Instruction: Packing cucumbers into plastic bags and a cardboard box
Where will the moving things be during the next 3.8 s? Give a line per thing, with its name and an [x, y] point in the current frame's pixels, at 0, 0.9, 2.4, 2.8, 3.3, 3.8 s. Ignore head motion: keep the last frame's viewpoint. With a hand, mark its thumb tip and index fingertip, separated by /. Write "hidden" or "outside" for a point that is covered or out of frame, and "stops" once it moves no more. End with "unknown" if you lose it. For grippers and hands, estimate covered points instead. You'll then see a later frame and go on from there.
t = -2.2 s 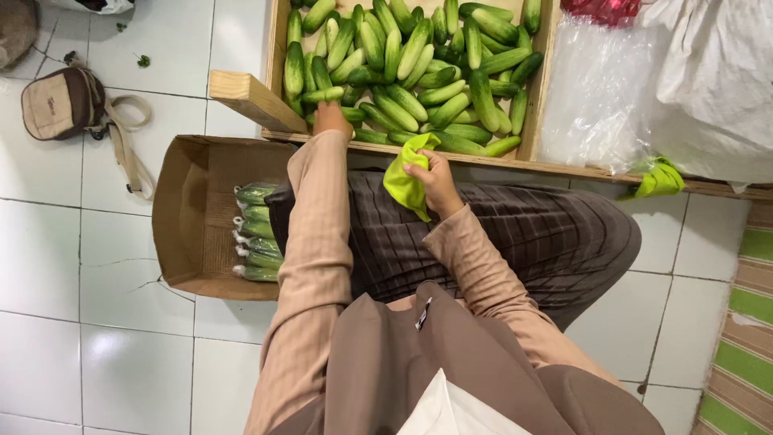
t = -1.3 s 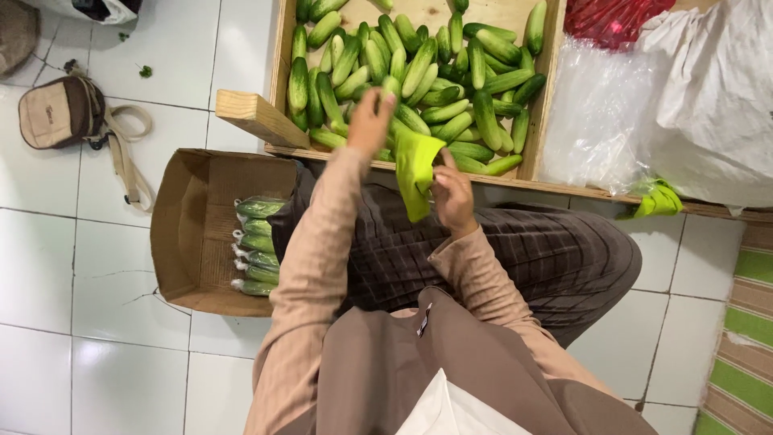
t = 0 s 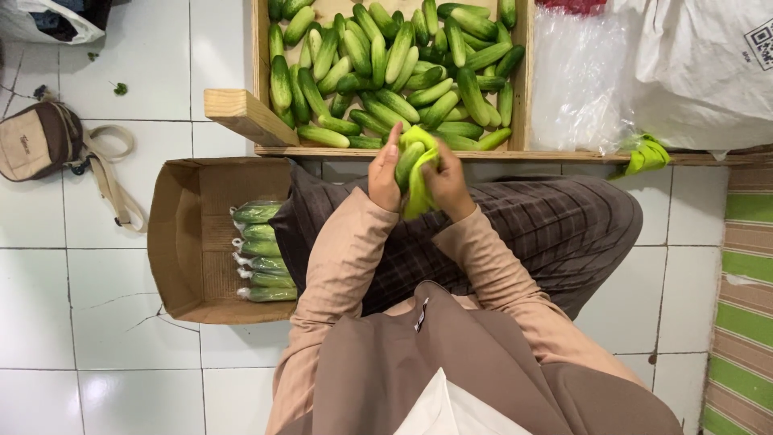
small green cucumber: [408, 162] [400, 163] [382, 153] [393, 143] [389, 150] [411, 158]
lime green cloth: [419, 169] [408, 167] [406, 177] [410, 174] [436, 154] [430, 157]
left hand: [396, 147]/[400, 124] [379, 144]/[408, 128] [350, 138]/[376, 139] [383, 136]/[400, 124] [407, 165]/[391, 136] [422, 161]/[415, 144]
right hand: [417, 164]/[414, 140] [392, 175]/[410, 149] [410, 160]/[407, 145] [423, 156]/[405, 160] [459, 147]/[440, 152] [417, 164]/[427, 152]

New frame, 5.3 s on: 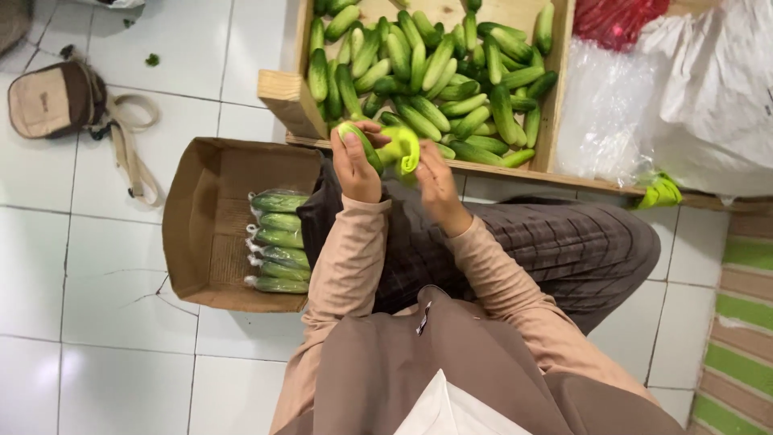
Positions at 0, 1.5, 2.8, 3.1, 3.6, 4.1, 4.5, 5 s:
small green cucumber: [360, 146] [247, 130] [578, 205] [576, 193] [593, 188] [619, 192] [549, 196] [566, 187]
lime green cloth: [402, 150] [282, 101] stops
clear plastic bag: hidden hidden hidden hidden hidden [576, 184] [523, 171] [486, 175]
left hand: [345, 135]/[365, 130] [267, 115]/[255, 121] [533, 168]/[530, 158] [559, 167]/[564, 148] [566, 143]/[578, 106] [535, 190]/[563, 168] [515, 200]/[519, 158] [489, 169]/[482, 167]
right hand: [417, 160]/[399, 150] [262, 46]/[269, 55] [572, 207]/[573, 198] [569, 196]/[571, 188] [590, 182]/[584, 179] [596, 180]/[606, 183] [522, 196]/[538, 188] [556, 200]/[563, 174]

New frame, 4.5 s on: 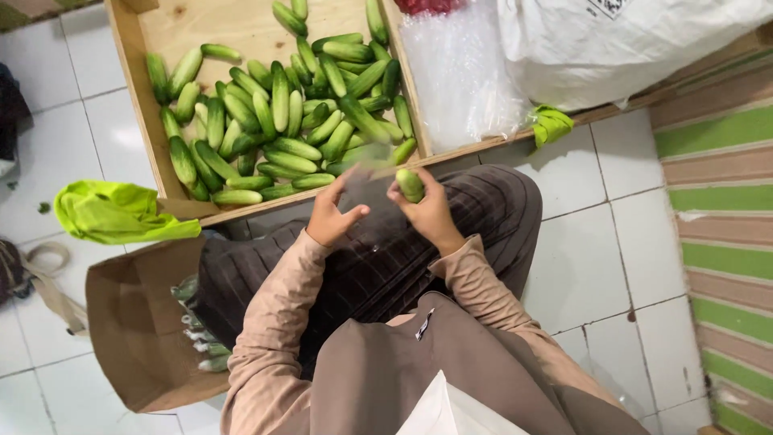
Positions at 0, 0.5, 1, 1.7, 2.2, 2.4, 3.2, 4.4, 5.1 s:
small green cucumber: [409, 185] [377, 187] [332, 206] [325, 196] [333, 228] [336, 239] hidden [388, 212] [369, 167]
clear plastic bag: [367, 175] [333, 194] [326, 197] [325, 210] [324, 209] [317, 210] [349, 215] [381, 207] [361, 169]
left hand: [372, 205]/[358, 165] [334, 188]/[327, 188] [328, 189]/[318, 184] [352, 204]/[346, 193] [365, 217]/[357, 214] [335, 186]/[343, 209] [349, 225]/[339, 228] [347, 178]/[349, 175] [342, 174]/[332, 171]
right hand: [386, 195]/[395, 182] [373, 204]/[372, 176] [337, 214]/[330, 199] [305, 202]/[310, 178] [296, 191]/[300, 190] [311, 160]/[310, 161] [365, 213]/[355, 215] [387, 207]/[355, 210] [340, 200]/[341, 183]

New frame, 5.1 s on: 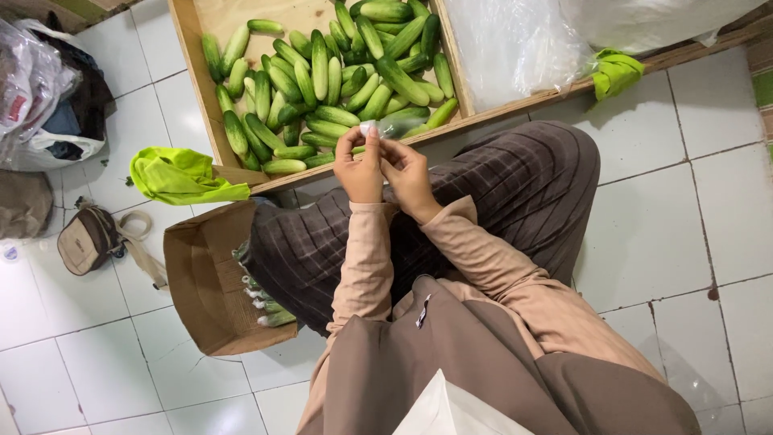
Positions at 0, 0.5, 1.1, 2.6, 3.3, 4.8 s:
small green cucumber: [402, 122] [397, 133] hidden [392, 193] [391, 208] [245, 313]
clear plastic bag: [394, 124] [386, 137] [387, 153] [389, 187] [392, 199] [244, 311]
left hand: [375, 130]/[365, 128] [373, 143]/[368, 140] [397, 159]/[387, 151] [380, 163]/[376, 157] [386, 176]/[395, 165] [246, 334]/[235, 345]
right hand: [373, 157]/[374, 139] [383, 150]/[382, 148] [394, 148]/[398, 146] [386, 162]/[381, 146] [390, 155]/[393, 160] [251, 320]/[240, 305]

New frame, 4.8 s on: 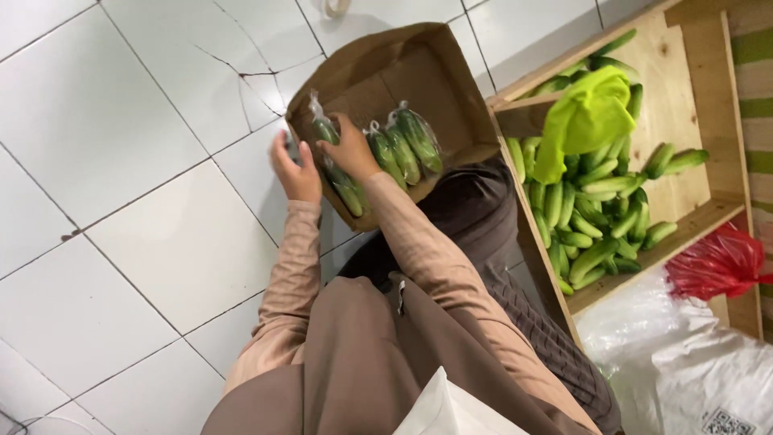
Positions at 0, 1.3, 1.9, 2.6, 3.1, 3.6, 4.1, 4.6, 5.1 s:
small green cucumber: [326, 130] [324, 146] stops
lime green cloth: [586, 115] [595, 112] [596, 113] [626, 269] [569, 264] [572, 266] [592, 267] [660, 285] [624, 291]
clear plastic bag: [324, 124] [321, 140] stops
pale green cucumber: [542, 179] [542, 179] [542, 179] [542, 179] [515, 164] [497, 153] [572, 197] [602, 267] [588, 243]
left hand: [304, 144]/[282, 131] [293, 143]/[277, 132] [316, 148]/[295, 131] [570, 218]/[577, 212] [523, 151]/[519, 141] [512, 151]/[508, 135] [568, 211]/[571, 185] [593, 274]/[604, 251] [587, 264]/[597, 241]
right hand: [319, 142]/[329, 116] [543, 131]/[576, 121] [589, 111]/[547, 143] [631, 301]/[652, 288] [587, 282]/[573, 287] [590, 280]/[575, 285] [603, 285]/[589, 285] [634, 300]/[663, 298] [647, 305]/[647, 301]

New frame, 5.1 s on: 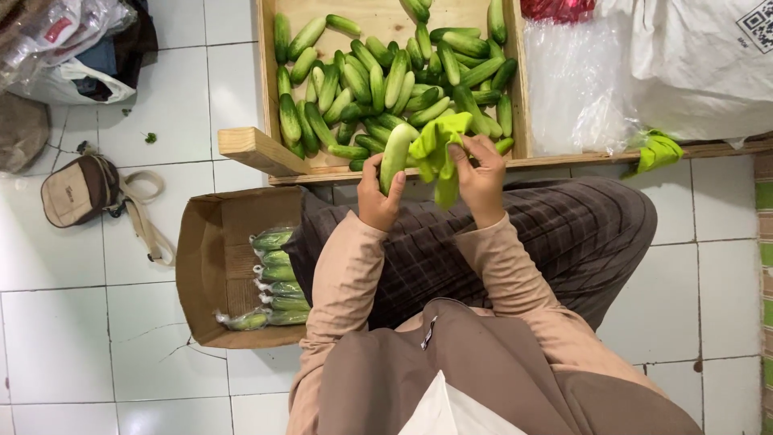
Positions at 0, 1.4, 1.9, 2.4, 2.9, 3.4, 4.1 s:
lime green cloth: [441, 150] [420, 167] [435, 173] [425, 164] [418, 149] [418, 177] [428, 170]
pale green cucumber: [394, 157] [404, 187] [417, 187] [412, 180] [414, 164] [426, 152] [441, 135]
left hand: [401, 174]/[386, 154] [418, 194]/[406, 170] [420, 197]/[415, 175] [412, 187]/[412, 180] [407, 180]/[408, 167] [409, 175]/[414, 170] [384, 159]/[398, 171]
right hand: [451, 143]/[451, 138] [403, 169]/[424, 143] [455, 141]/[442, 156] [408, 174]/[423, 145] [423, 163]/[430, 122] [437, 147]/[421, 160] [435, 153]/[439, 141]

